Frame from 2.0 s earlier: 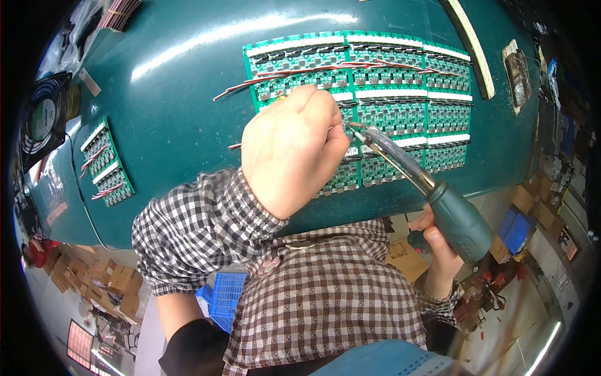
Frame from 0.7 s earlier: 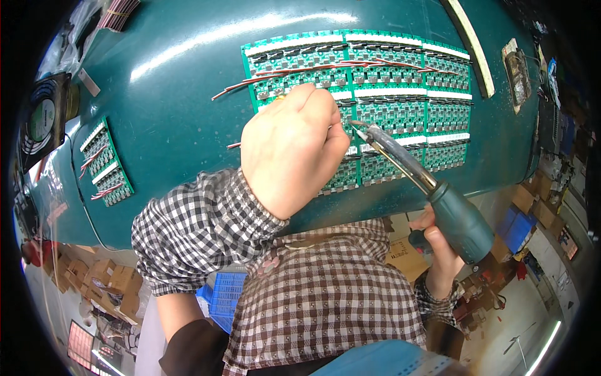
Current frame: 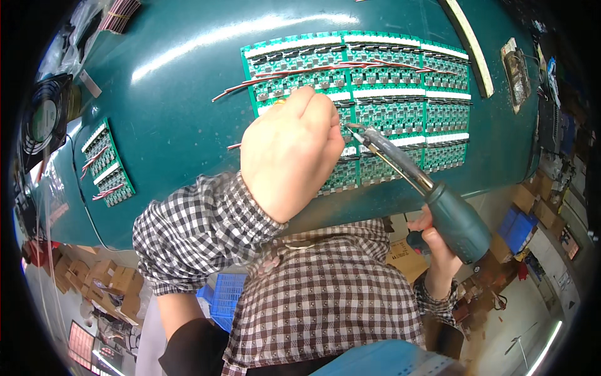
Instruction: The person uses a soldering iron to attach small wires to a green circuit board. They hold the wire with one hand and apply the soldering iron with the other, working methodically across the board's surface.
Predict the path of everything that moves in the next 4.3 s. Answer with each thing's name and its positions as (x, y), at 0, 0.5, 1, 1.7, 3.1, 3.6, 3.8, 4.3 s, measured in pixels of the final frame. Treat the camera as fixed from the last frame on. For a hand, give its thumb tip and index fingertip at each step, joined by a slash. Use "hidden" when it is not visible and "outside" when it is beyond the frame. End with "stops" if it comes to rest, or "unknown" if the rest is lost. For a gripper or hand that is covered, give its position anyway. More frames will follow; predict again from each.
green soldering gun: (438, 196) (438, 196) (438, 196) (437, 196) (441, 198) (436, 196) (442, 197) (451, 195)

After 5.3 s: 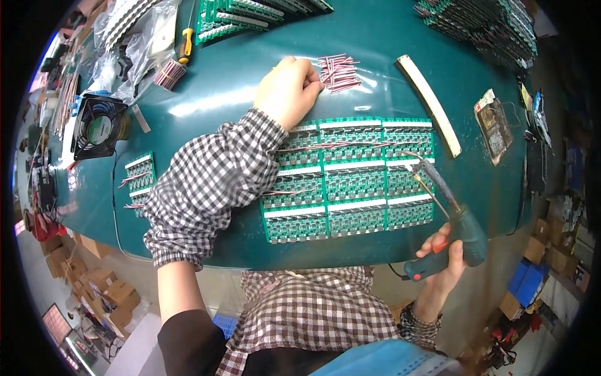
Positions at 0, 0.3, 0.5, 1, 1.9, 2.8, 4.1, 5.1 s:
green soldering gun: (461, 219) (462, 215) (457, 215) (451, 221) (447, 236) (431, 236) (408, 240) (409, 241)
short red and white wire: (329, 85) (318, 83) (317, 88) (310, 103) hidden (319, 189) stops
left hand: (316, 84)/(308, 79) (308, 84)/(297, 82) (306, 90)/(296, 86) (305, 107)/(299, 106) (311, 185)/(309, 184) (319, 187)/(316, 184) stops
right hand: (458, 242)/(445, 226) (459, 241)/(445, 223) (454, 243)/(441, 223) (448, 248)/(440, 222) (441, 263)/(437, 230) (420, 264)/(417, 243) (392, 267)/(401, 246) (384, 273)/(411, 243)

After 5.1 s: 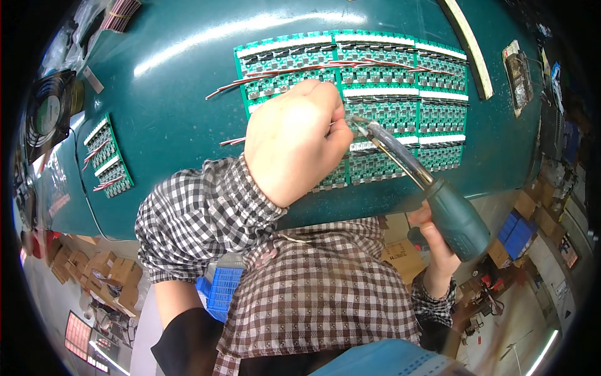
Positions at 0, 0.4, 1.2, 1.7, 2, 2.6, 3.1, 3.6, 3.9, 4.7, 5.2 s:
right hand: (411, 230)/(440, 193) (423, 227)/(434, 198) (419, 226)/(433, 197) (412, 234)/(440, 195) stops

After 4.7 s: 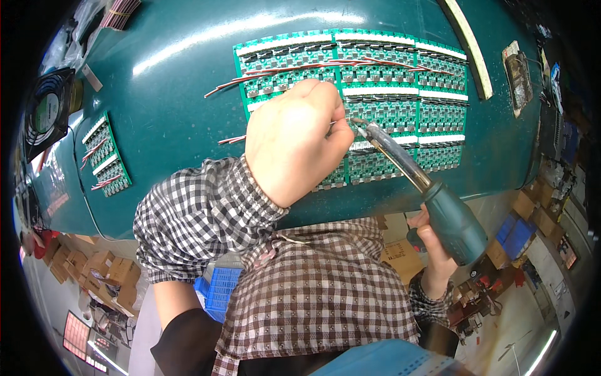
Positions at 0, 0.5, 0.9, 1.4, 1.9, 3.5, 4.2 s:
right hand: (408, 231)/(433, 199) (411, 234)/(442, 196) (424, 229)/(434, 199) (422, 229)/(431, 199) (421, 228)/(431, 200) (411, 233)/(432, 203) (413, 232)/(430, 203)

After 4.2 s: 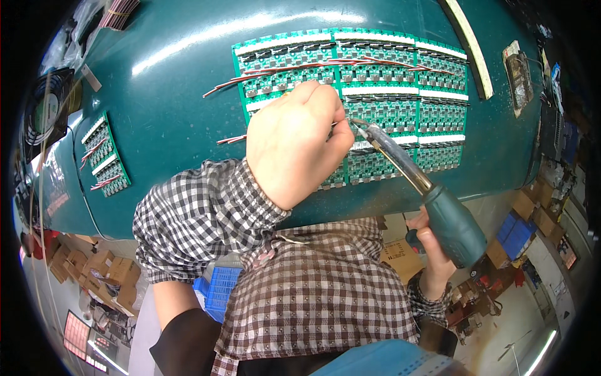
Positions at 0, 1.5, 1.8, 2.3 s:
green soldering gun: (436, 198) (544, 231) (540, 192) (502, 211)
short red and white wire: (337, 122) (306, 130) (305, 121) hidden
left hand: (332, 120)/(329, 118) (293, 134)/(291, 128) (301, 125)/(300, 107) (457, 141)/(452, 116)
right hand: (412, 232)/(430, 202) (535, 239)/(535, 217) (530, 186)/(529, 178) (495, 243)/(476, 205)

